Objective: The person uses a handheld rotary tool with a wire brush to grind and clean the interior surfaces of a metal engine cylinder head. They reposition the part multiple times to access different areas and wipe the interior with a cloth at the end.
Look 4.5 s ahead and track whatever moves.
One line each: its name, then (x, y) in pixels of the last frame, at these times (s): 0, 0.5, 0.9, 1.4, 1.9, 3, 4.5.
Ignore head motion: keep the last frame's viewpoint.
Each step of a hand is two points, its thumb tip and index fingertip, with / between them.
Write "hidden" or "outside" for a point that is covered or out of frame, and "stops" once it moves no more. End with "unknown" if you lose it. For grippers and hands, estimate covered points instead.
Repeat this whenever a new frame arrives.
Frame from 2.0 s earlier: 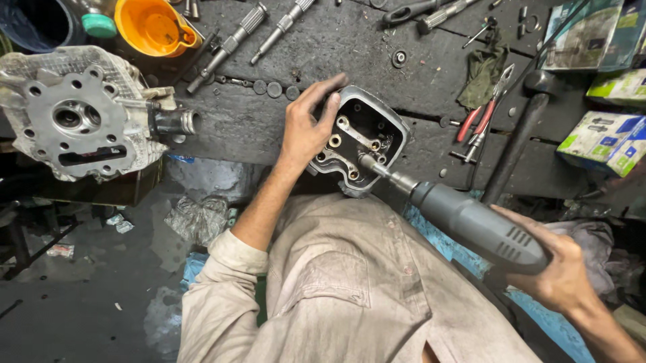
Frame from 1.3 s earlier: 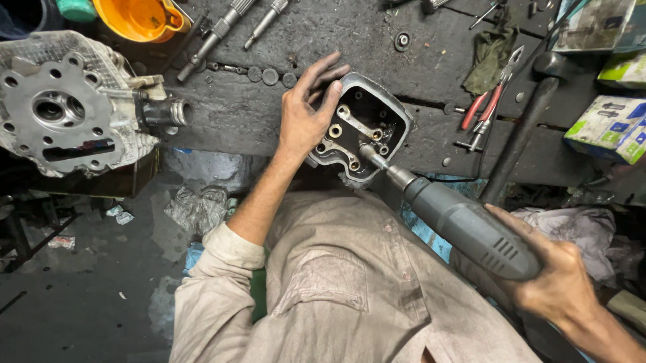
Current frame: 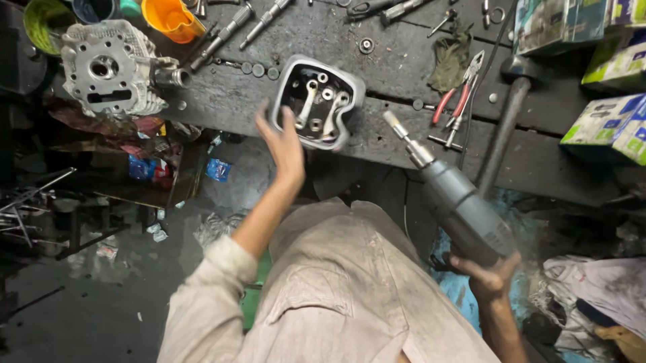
grey electric drill: (460, 206) (413, 204) (400, 218) (394, 238) (383, 248) (395, 254) (444, 190)
metal engine cylinder head: (318, 103) (335, 109) (334, 108) (332, 103) (334, 103) (334, 107) (336, 109)
left hand: (291, 107)/(270, 98) (307, 78)/(310, 68) (334, 75)/(347, 68) (334, 79)/(350, 75) (351, 81)/(364, 74) (347, 88)/(363, 80) (281, 146)/(289, 144)
right hand: (454, 260)/(470, 230) (433, 250)/(446, 201) (426, 275)/(432, 217) (418, 304)/(429, 242) (397, 310)/(424, 256) (405, 317)/(434, 257) (431, 240)/(467, 207)

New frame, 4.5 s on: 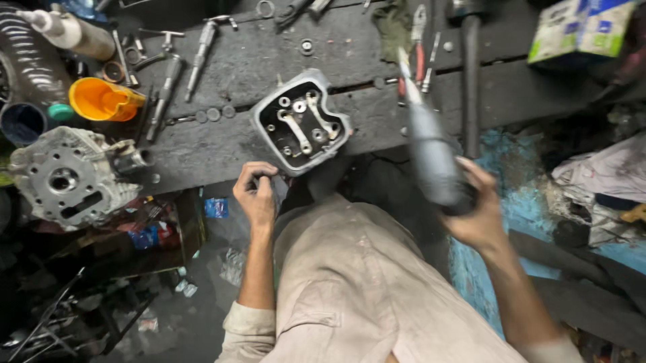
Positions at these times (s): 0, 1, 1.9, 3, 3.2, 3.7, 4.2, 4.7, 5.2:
grey electric drill: (434, 156) (372, 61) stops
metal engine cylinder head: (302, 122) (302, 122) (300, 113) (283, 124) (285, 122) (283, 115) (285, 113) (292, 107) (289, 97)
olive green cloth: (392, 30) (392, 30) (392, 30) (390, 8) outside (278, 106) (295, 97) (314, 105) (390, 107)
left hand: (264, 175)/(270, 170) (291, 201)/(292, 193) (319, 153)/(327, 132) (302, 179)/(267, 142) (299, 172)/(261, 140) (295, 163)/(239, 128) (300, 166)/(243, 123) (295, 159)/(234, 122) (309, 150)/(288, 104)
right hand: (440, 207)/(463, 165) (401, 110)/(373, 67) (398, 118)/(376, 69) (389, 34)/outside outside (281, 112)/(279, 96) (318, 116)/(297, 95) (337, 120)/(314, 104) (392, 96)/(391, 89)

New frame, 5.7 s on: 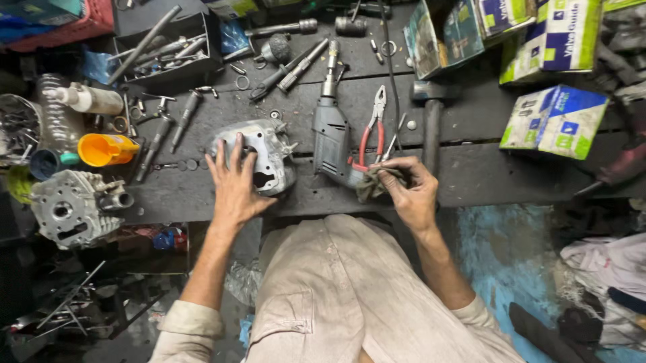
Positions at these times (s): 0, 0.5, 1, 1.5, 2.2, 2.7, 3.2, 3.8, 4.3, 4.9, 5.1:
metal engine cylinder head: (254, 157) (257, 153) (256, 161) (255, 165) (229, 164) (229, 164) (229, 164) (253, 169) (251, 168) (254, 167) (261, 162)
olive green cloth: (378, 182) (369, 180) (256, 147) (266, 166) (250, 183) (217, 215) (251, 214) (257, 156) (266, 166) (278, 170) (289, 156)
left hand: (275, 202)/(254, 152) (202, 163)/(221, 154) (230, 166)/(213, 143) (229, 150)/(232, 133) (220, 194)/(220, 191) (201, 228)/(203, 221) (213, 186)/(213, 181) (222, 143)/(222, 134) (219, 142)/(220, 135) (218, 143)/(220, 136) (222, 153)/(221, 146)
right hand: (382, 171)/(386, 165) (376, 155)/(381, 150) (260, 150)/(256, 132) (278, 170)/(264, 155) (291, 151)/(297, 140) (261, 207)/(247, 169) (299, 216)/(290, 208) (263, 167)/(263, 152) (271, 163)/(263, 160) (279, 159)/(277, 169) (291, 161)/(291, 160)

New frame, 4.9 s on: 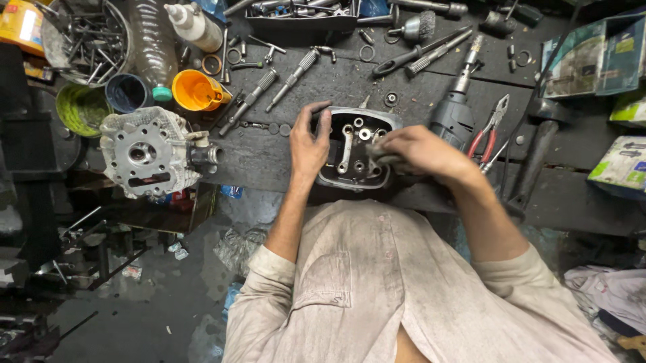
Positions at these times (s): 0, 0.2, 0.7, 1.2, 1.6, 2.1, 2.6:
metal engine cylinder head: (356, 147) (361, 143) (365, 137) (366, 132) (366, 132) (366, 132) (371, 139)
olive green cloth: (386, 156) (411, 145) (400, 157) (419, 166) (408, 169) (411, 195) (385, 166)
left hand: (327, 113)/(325, 105) (322, 124)/(318, 115) (325, 131)/(329, 123) (370, 154)/(364, 130) (395, 168)/(395, 162) (383, 186)/(386, 182) (343, 134)/(351, 125)
right hand: (386, 145)/(374, 153) (408, 151)/(398, 148) (383, 168)/(385, 149) (435, 149)/(419, 160) (441, 161)/(432, 162) (434, 196)/(420, 188) (381, 179)/(387, 172)

